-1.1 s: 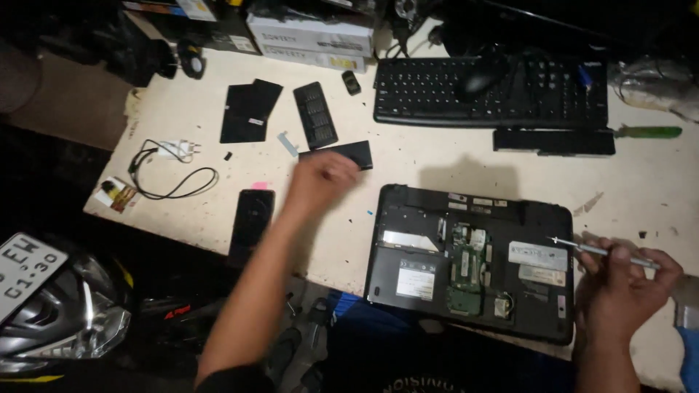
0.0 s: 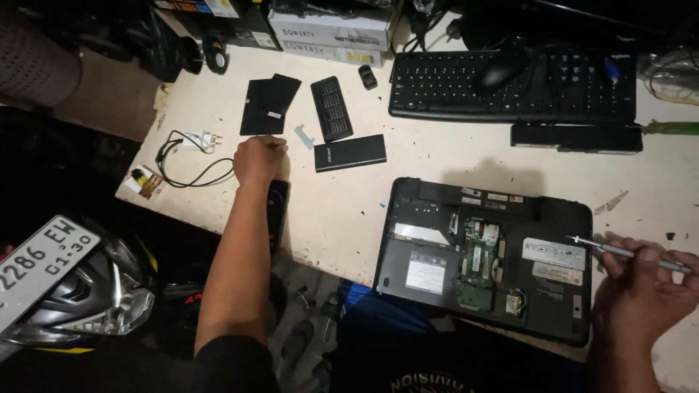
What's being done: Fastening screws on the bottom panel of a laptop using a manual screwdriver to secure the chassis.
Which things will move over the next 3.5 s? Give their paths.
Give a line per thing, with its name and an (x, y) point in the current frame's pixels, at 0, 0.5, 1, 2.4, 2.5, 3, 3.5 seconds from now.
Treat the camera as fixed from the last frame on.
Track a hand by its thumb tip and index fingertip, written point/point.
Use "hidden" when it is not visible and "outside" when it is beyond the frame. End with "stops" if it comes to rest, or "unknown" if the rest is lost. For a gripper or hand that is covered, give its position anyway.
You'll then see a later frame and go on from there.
left hand: (280, 148)/(285, 144) (267, 143)/(279, 141) (266, 144)/(277, 147) (284, 145)/(290, 143) stops

